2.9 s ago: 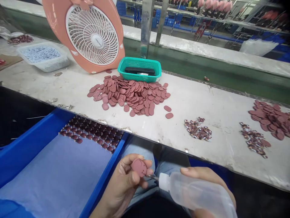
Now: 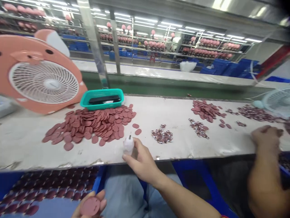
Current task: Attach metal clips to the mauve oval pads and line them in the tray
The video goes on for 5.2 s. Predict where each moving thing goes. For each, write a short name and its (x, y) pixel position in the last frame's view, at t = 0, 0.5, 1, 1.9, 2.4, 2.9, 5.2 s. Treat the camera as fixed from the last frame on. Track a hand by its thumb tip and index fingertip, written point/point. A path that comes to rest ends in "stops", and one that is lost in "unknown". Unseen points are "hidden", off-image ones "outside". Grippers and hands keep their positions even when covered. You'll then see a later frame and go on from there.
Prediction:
mauve oval pad: hidden hidden (116, 193) (122, 204) (123, 203) outside (89, 178)
small metal clip: hidden hidden (157, 158) (130, 200) (130, 206) outside (93, 183)
right hand: (125, 155)/(125, 141) (155, 149)/(157, 138) (163, 161)/(156, 158) (134, 203)/(128, 200) (134, 207)/(124, 207) outside (155, 92)/(156, 97)

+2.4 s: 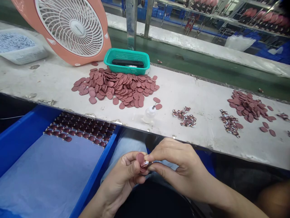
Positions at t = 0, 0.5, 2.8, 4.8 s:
mauve oval pad: (141, 160) (141, 177) (110, 129) (62, 154)
small metal clip: (145, 164) (153, 196) (112, 135) (63, 157)
small metal clip: hidden hidden (190, 80) (179, 104)
left hand: (141, 161)/(144, 162) (148, 193)/(147, 174) (106, 134)/(115, 133) (75, 145)/(75, 148)
right hand: (150, 166)/(142, 163) (157, 191)/(143, 190) (189, 63)/(188, 70) unknown

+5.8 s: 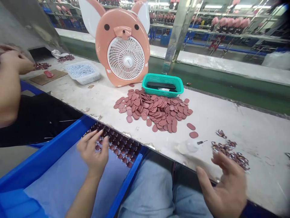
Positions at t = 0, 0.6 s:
translucent glue bottle: (188, 147) (199, 161)
right hand: (196, 165)/(216, 152) (190, 170)/(188, 166)

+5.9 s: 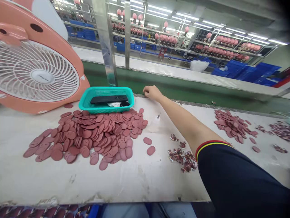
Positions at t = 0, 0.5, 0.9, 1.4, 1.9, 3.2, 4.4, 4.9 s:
small metal clip: (145, 93) (176, 125) stops
small metal clip: hidden hidden (196, 200) outside outside hidden hidden outside
right hand: (143, 95)/(143, 92) (187, 151)/(182, 145) (203, 207)/(191, 195) unknown

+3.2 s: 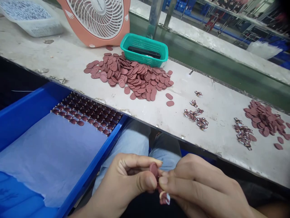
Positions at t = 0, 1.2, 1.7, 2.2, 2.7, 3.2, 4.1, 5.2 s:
mauve oval pad: (154, 171) (145, 155) (139, 150) (141, 149) (140, 146) (145, 131) (77, 131) hidden
small metal clip: (164, 197) (149, 164) (138, 145) (141, 147) (142, 146) (138, 138) (77, 130) hidden
left hand: (162, 181)/(165, 180) (148, 150)/(152, 159) (136, 143)/(144, 145) (136, 141)/(142, 148) (134, 137)/(144, 147) (126, 133)/(130, 136) (82, 128)/(80, 129) (78, 113)/(74, 109)
right hand: (170, 189)/(159, 190) (154, 164)/(146, 163) (156, 160)/(152, 143) (144, 158)/(143, 143) (142, 151)/(138, 145) (144, 139)/(141, 137) (155, 141)/(152, 137) (198, 126)/(223, 115)

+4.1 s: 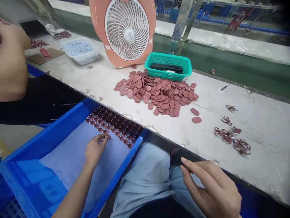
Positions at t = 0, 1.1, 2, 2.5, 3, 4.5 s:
translucent glue bottle: (215, 95) (215, 95) (192, 139) (192, 151) outside outside
mauve oval pad: hidden hidden (172, 154) (170, 156) (182, 163) (181, 167)
left hand: (108, 136)/(106, 137) (108, 125)/(105, 120) (162, 151)/(173, 161) (173, 158)/(167, 147) (183, 166)/(180, 152) (184, 172)/(178, 156)
right hand: (186, 165)/(183, 161) (240, 152)/(281, 144) (184, 143)/(184, 139) (193, 158)/(196, 143) outside/(250, 190) outside/(242, 189)

